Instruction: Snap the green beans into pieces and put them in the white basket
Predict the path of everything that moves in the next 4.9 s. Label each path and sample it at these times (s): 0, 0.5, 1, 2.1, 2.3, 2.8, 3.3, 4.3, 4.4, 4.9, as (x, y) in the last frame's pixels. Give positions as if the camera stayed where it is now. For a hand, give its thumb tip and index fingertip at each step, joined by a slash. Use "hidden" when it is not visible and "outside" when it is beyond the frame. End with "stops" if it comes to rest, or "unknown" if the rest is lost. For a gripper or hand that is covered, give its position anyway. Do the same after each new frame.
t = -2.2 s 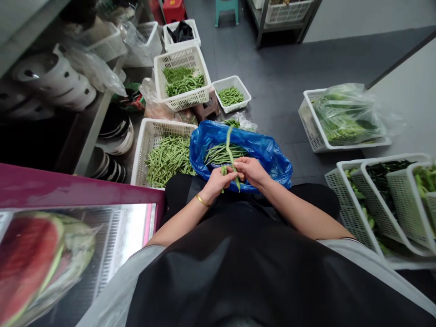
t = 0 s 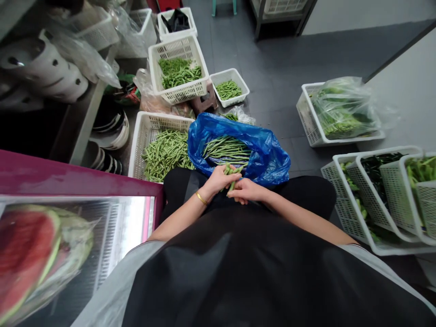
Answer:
handful of snapped green bean pieces: (228, 171) (233, 178) (224, 175) (216, 170) (226, 171) (226, 179) (230, 189) (231, 184) stops
long green bean: hidden hidden hidden hidden (232, 152) (219, 160) (253, 173) (240, 179) (243, 169) (237, 182)
left hand: (241, 175)/(234, 174) (246, 185)/(239, 183) (231, 162)/(228, 169) (222, 156)/(226, 160) (237, 160)/(234, 162) (236, 167)/(233, 168) (247, 192)/(241, 191) (243, 175)/(239, 175) (240, 173)/(237, 173) (244, 185)/(238, 181)
right hand: (226, 195)/(232, 198) (238, 177)/(246, 187) (234, 173)/(239, 182) (223, 152)/(222, 154) (236, 181)/(231, 177) (257, 167)/(255, 176) (252, 160)/(253, 161) (238, 176)/(240, 176) (241, 171)/(244, 175) (242, 180)/(247, 181)

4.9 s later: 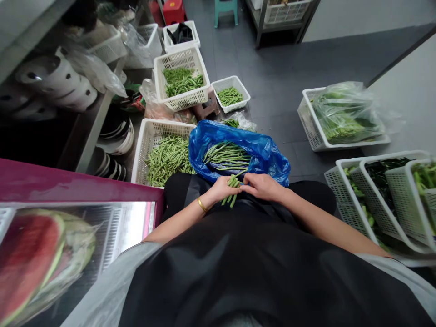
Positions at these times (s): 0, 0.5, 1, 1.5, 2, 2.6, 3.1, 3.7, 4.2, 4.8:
handful of snapped green bean pieces: (231, 191) (226, 183) (214, 177) (219, 183) (225, 178) (225, 182) (220, 182) (227, 185) hidden hidden
long green bean: hidden hidden (212, 149) (246, 164) (230, 163) (228, 167) (241, 173) (237, 191) hidden hidden
left hand: (243, 192)/(237, 188) (233, 180)/(232, 176) (220, 172)/(224, 168) (228, 175)/(227, 176) (238, 174)/(231, 171) (239, 178)/(236, 175) (228, 171)/(225, 173) (237, 195)/(235, 188) (170, 134)/(158, 125) (228, 164)/(228, 168)
right hand: (241, 187)/(246, 188) (241, 189)/(247, 196) (218, 149)/(217, 150) (251, 167)/(248, 164) (241, 186)/(238, 188) (257, 182)/(256, 194) (258, 162)/(259, 166) (235, 187)/(246, 198) (241, 182)/(243, 183) (235, 177)/(237, 178)

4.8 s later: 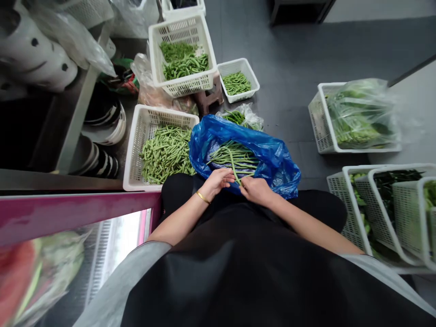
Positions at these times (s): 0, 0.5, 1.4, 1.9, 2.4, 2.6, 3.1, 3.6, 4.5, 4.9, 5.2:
handful of snapped green bean pieces: hidden hidden hidden (203, 196) (229, 193) (235, 189) (240, 180) (237, 191) (209, 184) (238, 187) (230, 204)
long green bean: (233, 166) (229, 168) (259, 189) (273, 182) (244, 200) (247, 192) (247, 185) (241, 191) hidden hidden hidden
long green bean: hidden hidden hidden hidden hidden hidden hidden hidden (234, 152) (255, 166) (258, 181)
left hand: (236, 170)/(234, 173) (249, 192)/(249, 187) (247, 198)/(242, 206) (210, 178)/(218, 193) (237, 178)/(233, 188) (245, 189)/(236, 192) (254, 177)/(242, 180) (246, 196)/(241, 197) (220, 167)/(221, 172) (254, 177)/(251, 178) (246, 193)/(246, 194)
right hand: (241, 184)/(243, 184) (262, 188)/(266, 194) (272, 178)/(275, 178) (261, 182)/(265, 184) (240, 201)/(246, 202) (235, 200)/(241, 200) (247, 178)/(248, 180) (240, 188)/(246, 192) (235, 161)/(238, 165) (248, 206)/(250, 211) (253, 195)/(248, 185)

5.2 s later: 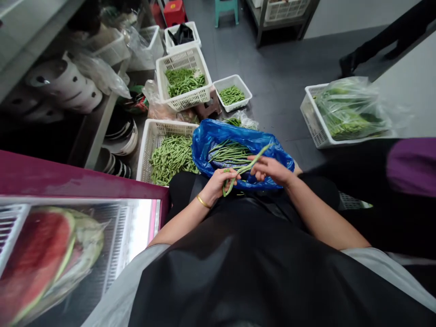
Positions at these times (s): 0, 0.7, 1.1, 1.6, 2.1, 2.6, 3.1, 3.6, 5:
handful of snapped green bean pieces: (225, 184) (225, 187) (206, 164) (229, 180) (228, 189) (217, 175) (218, 180) (231, 177) (232, 185)
long green bean: (249, 165) (247, 174) (243, 169) (233, 183) (236, 184) hidden hidden hidden hidden
long green bean: hidden hidden hidden hidden hidden hidden (217, 151) (238, 174) (246, 169)
left hand: (238, 173)/(239, 176) (235, 180)/(236, 186) (212, 151)/(212, 158) (234, 166)/(229, 171) (244, 185)/(239, 187) (223, 168)/(226, 169) (227, 176)/(229, 176) (243, 167)/(240, 171) (242, 186)/(240, 183)
right hand: (246, 179)/(243, 173) (256, 165)/(257, 165) (246, 165)/(247, 168) (232, 180)/(233, 182) (244, 184)/(245, 187) (241, 187)/(249, 188) (222, 153)/(222, 152) (244, 178)/(240, 175) (241, 178)/(245, 184)

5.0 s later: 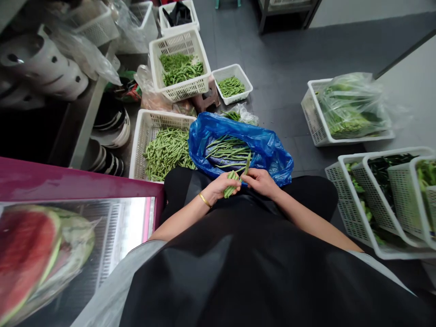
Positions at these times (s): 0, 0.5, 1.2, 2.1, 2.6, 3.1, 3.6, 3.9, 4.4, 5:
handful of snapped green bean pieces: (231, 183) (222, 177) (232, 190) (221, 173) (226, 175) (229, 190) (222, 178) (225, 183) (231, 182) (202, 165)
long green bean: (246, 167) (239, 184) (238, 186) hidden hidden hidden hidden hidden hidden hidden
long green bean: hidden hidden hidden hidden (229, 157) (247, 176) (242, 175) (237, 177) hidden hidden
left hand: (242, 185)/(239, 181) (235, 180)/(233, 176) (246, 195)/(239, 190) (229, 163)/(229, 165) (235, 168)/(230, 165) (239, 191)/(243, 187) (222, 161)/(221, 166) (234, 173)/(230, 174) (241, 183)/(241, 180) (206, 157)/(208, 153)
right hand: (240, 176)/(244, 182) (242, 198)/(245, 204) (239, 186)/(248, 193) (235, 157)/(232, 157) (237, 183)/(238, 189) (252, 175)/(250, 174) (238, 183)/(236, 178) (232, 179)/(234, 180) (249, 168)/(252, 183) (218, 162)/(218, 166)

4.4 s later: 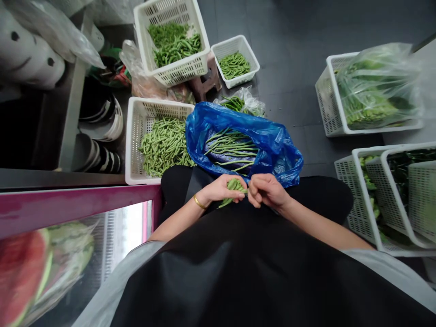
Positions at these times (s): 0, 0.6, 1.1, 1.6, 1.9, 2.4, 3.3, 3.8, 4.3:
handful of snapped green bean pieces: (233, 190) (200, 169) (230, 179) (232, 192) (231, 200) (233, 194) (233, 191) (231, 187) hidden
long green bean: hidden hidden (232, 161) (235, 163) (249, 183) (252, 172) (242, 192) hidden hidden
left hand: (244, 194)/(244, 187) (205, 159)/(206, 154) (240, 165)/(242, 163) (249, 189)/(246, 178) (248, 203)/(247, 195) (244, 192)/(242, 182) (246, 194)/(242, 180) (241, 182)/(236, 171) unknown
right hand: (254, 179)/(256, 193) (219, 161)/(219, 163) (252, 176)/(252, 175) (255, 203)/(254, 203) (252, 175)/(251, 177) (243, 184)/(248, 188) (240, 195)/(246, 197) (258, 163)/(257, 173) (255, 182)/(253, 180)

